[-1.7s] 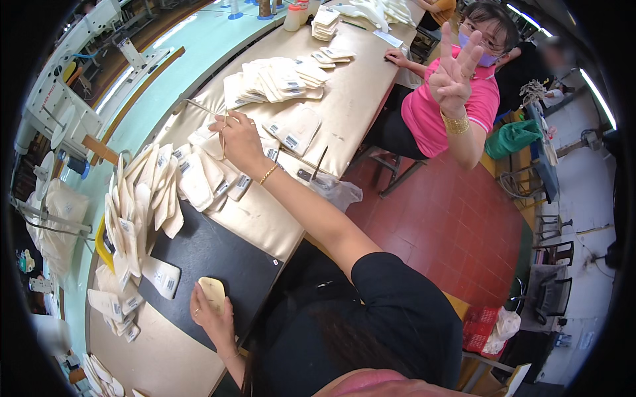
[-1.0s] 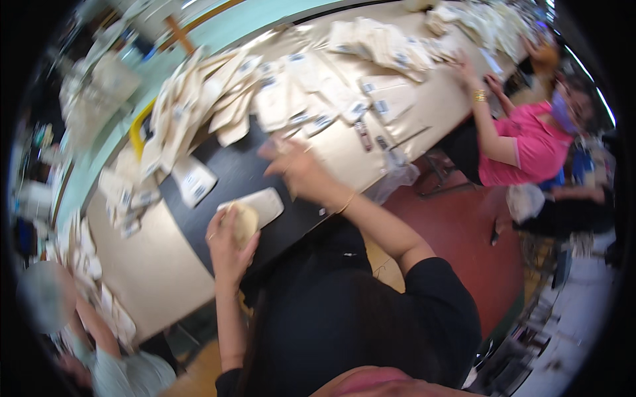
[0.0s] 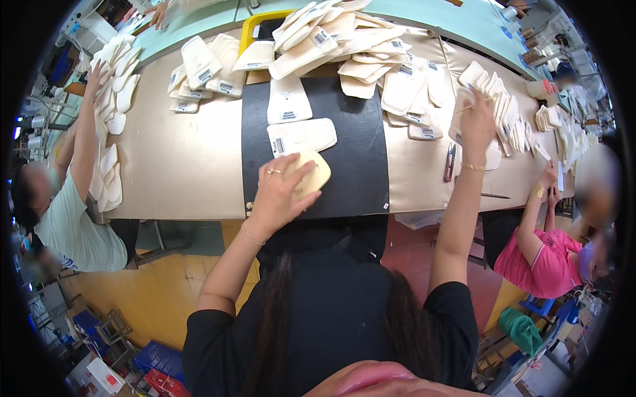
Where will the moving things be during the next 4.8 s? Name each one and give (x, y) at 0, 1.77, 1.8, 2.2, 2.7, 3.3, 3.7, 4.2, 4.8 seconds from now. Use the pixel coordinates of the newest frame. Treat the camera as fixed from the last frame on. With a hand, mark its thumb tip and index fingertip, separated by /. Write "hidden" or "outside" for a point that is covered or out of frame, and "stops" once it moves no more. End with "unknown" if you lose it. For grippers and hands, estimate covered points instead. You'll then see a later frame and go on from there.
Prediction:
pale yellow template: (301, 177) (280, 186) (279, 187) (312, 189) stops
thin marking stick: (467, 107) (381, 197) (380, 198) (376, 197) (377, 194) (359, 178) (353, 179) (348, 182) (379, 170)
cream fabric shoe tongue: (462, 117) (322, 196) (322, 196) (325, 181) stops
left hand: (313, 194)/(311, 164) (297, 203)/(297, 176) (295, 203)/(295, 176) (328, 208)/(333, 183) stops
right hand: (464, 103)/(473, 91) (367, 188)/(364, 178) (367, 187)/(364, 178) (362, 186)/(359, 179) (366, 184)/(360, 174) (344, 175)/(350, 178) (340, 182)/(346, 180) (341, 184)/(343, 181) (358, 168)/(356, 166)

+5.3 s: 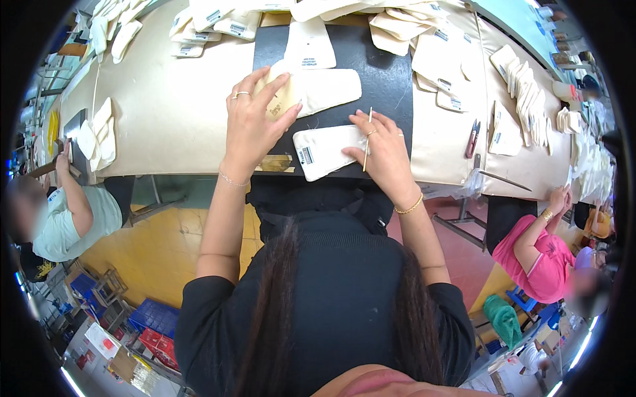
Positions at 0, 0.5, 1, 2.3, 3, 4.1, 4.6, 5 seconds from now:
pale yellow template: (275, 94) (252, 105) (256, 102) (258, 129) (328, 121) (329, 144) stops
thin marking stick: (368, 140) (352, 89) (481, 134) (361, 108) (426, 113) (409, 154) (382, 140) (377, 138)
cream fabric shoe tongue: (323, 89) (320, 81) (479, 91) hidden hidden hidden hidden hidden
cream fabric shoe tongue: (331, 151) (320, 97) (480, 88) (504, 108) stops
cream fabric shoe tongue: (310, 45) (310, 45) (310, 45) (335, 70) (352, 116) (344, 135) stops
left hand: (295, 108)/(285, 77) (268, 109)/(250, 84) (272, 103)/(258, 77) (272, 138)/(264, 110) (336, 149)/(353, 122) (342, 164)/(357, 139) (343, 165)/(353, 139) (344, 164)/(352, 140)
right hand: (352, 147)/(356, 116) (335, 99)/(341, 80) (471, 108)/(491, 109) (350, 91)/(342, 72) (408, 93)/(393, 88) (405, 135)/(393, 128) (367, 133)/(369, 138) (362, 140)/(365, 139)

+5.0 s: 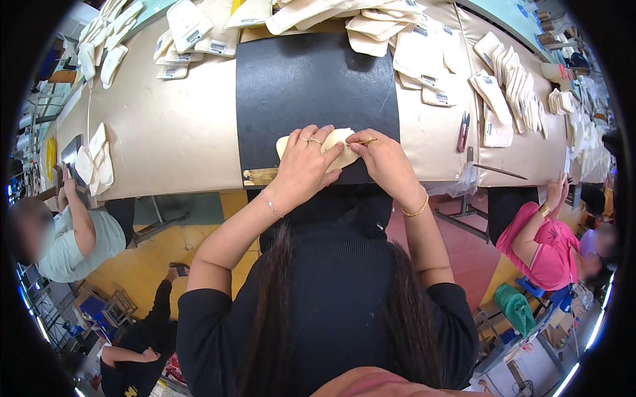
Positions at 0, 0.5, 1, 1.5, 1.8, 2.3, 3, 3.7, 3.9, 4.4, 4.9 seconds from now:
pale yellow template: (318, 150) (318, 151) (200, 90) (290, 126) (266, 127) (304, 117) (314, 138) stops
thin marking stick: (364, 142) (367, 141) (352, 102) (255, 20) (347, 102) (398, 126) (380, 153) (378, 127) (370, 118) (359, 123) (352, 131)
cream fabric shoe tongue: (330, 140) (329, 141) (194, 83) (184, 98) stops
cream fabric shoe tongue: (250, 13) (250, 13) (250, 13) (244, 13) (304, 56) (340, 119) (331, 127) stops
left hand: (334, 171)/(340, 146) (335, 172)/(341, 147) (229, 95)/(210, 73) (312, 139)/(304, 115) (280, 133)/(261, 112) (319, 127)/(305, 99) (329, 159)/(337, 130) (333, 158)/(338, 130) stops
right hand: (349, 145)/(352, 144) (361, 137)/(358, 135) (321, 78)/(317, 70) (251, 21)/(251, 16) (313, 72)/(309, 40) (379, 111)/(376, 95) (366, 142)/(361, 134) (365, 121)/(360, 121) (350, 120)/(351, 121) (344, 128)/(351, 128) (341, 130)/(350, 131)

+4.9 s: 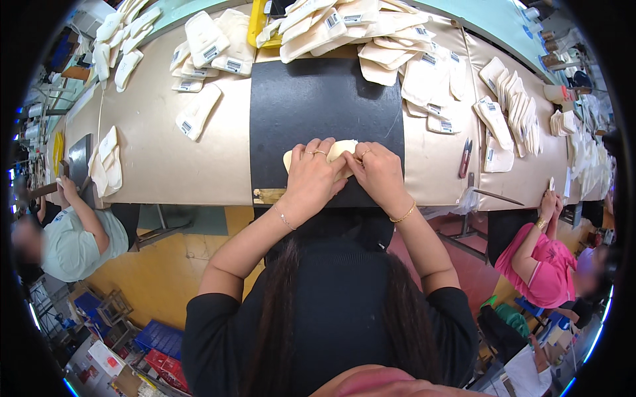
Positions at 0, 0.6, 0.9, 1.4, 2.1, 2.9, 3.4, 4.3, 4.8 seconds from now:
pale yellow template: (323, 160) (297, 151) (199, 95) (269, 107) (304, 171) (317, 177) stops
thin marking stick: (360, 156) (357, 151) (355, 148) (352, 143) (399, 166) (405, 156) (396, 175) (363, 173) (353, 173)
cream fabric shoe tongue: (337, 150) (306, 142) (191, 91) (198, 107) stops
cream fabric shoe tongue: hidden hidden hidden (312, 127) (328, 172) (328, 168) stops
cream fabric shoe tongue: hidden hidden hidden (366, 133) (393, 135) (338, 110) stops
left hand: (341, 180)/(344, 158) (316, 165)/(316, 136) (221, 101)/(213, 80) (286, 124)/(275, 95) (319, 187)/(326, 160) (325, 197)/(336, 172) stops
right hand: (349, 155)/(357, 156) (278, 30)/(285, 9) (292, 35)/(301, 21) (339, 147)/(338, 139) (386, 152)/(391, 134) (392, 147)/(395, 130) (387, 158)/(382, 141) (346, 171)/(351, 172) (341, 175)/(350, 175)

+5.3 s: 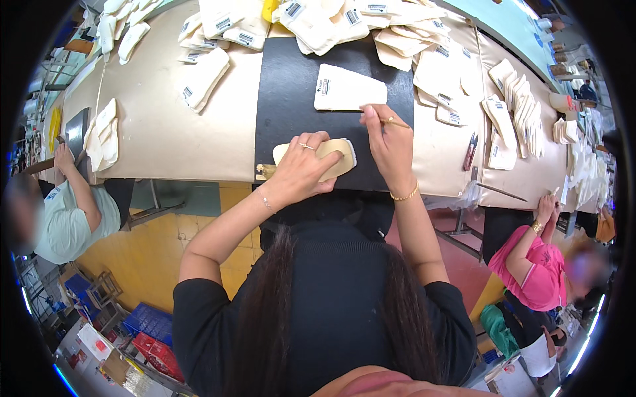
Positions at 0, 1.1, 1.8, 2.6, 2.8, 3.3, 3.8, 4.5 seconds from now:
pale yellow template: (315, 159) (324, 151) (331, 149) (331, 150) (332, 146) (250, 98) (304, 138) (335, 151)
thin marking stick: (390, 121) (394, 164) (397, 169) (374, 150) (377, 147) (346, 47) (389, 135) (400, 165)
cream fabric shoe tongue: (328, 154) (208, 74) stops
cream fabric shoe tongue: (350, 89) (342, 142) (347, 140) (344, 141) (345, 137) (254, 84) (213, 95) (213, 95)
cream fabric shoe tongue: hidden hidden hidden hidden hidden (314, 30) (346, 149) (355, 145)
left hand: (327, 176)/(337, 153) (340, 170)/(349, 144) (347, 169)/(357, 145) (348, 171)/(355, 148) (347, 169)/(355, 145) (269, 111)/(263, 83) (310, 155)/(312, 123) (348, 175)/(361, 151)
right hand: (364, 111)/(362, 110) (382, 151)/(387, 131) (389, 152)/(387, 136) (360, 145)/(364, 147) (362, 139)/(365, 141) (328, 45)/(340, 42) (367, 131)/(371, 125) (392, 150)/(386, 146)

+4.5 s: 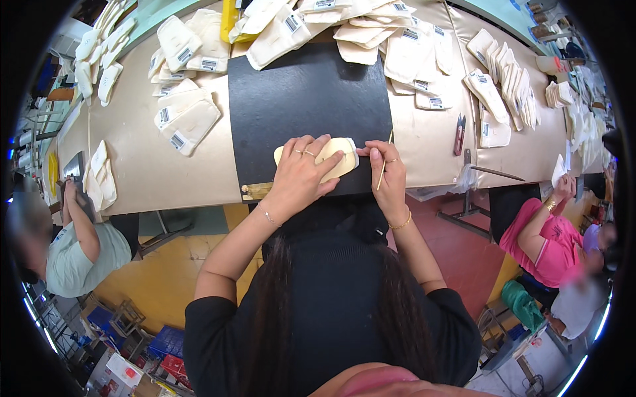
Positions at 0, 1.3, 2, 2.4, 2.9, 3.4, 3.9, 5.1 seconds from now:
pale yellow template: (316, 159) (319, 157) (216, 120) (276, 164) (298, 147) (304, 153) (316, 149) (318, 149)
thin marking stick: (385, 162) (362, 146) (338, 149) (324, 151) (336, 181) (376, 147) (378, 158) (363, 136)
cream fabric shoe tongue: (333, 151) (329, 148) (208, 110) (177, 112) stops
cream fabric shoe tongue: (277, 41) (277, 41) (274, 42) (293, 132) (326, 145) (328, 143) stops
left hand: (333, 180)/(342, 154) (333, 178)/(342, 153) (236, 129)/(223, 106) (286, 161)/(275, 141) (314, 141)/(302, 115) (324, 168)/(323, 139) (336, 170)/(340, 142) (336, 169)/(340, 145)
right hand: (373, 149)/(368, 144) (346, 143)/(354, 149) (296, 49)/(283, 39) (312, 153)/(312, 137) (318, 190)/(323, 179) (361, 144)/(359, 134) (366, 154)/(359, 144) (345, 136)/(353, 139)

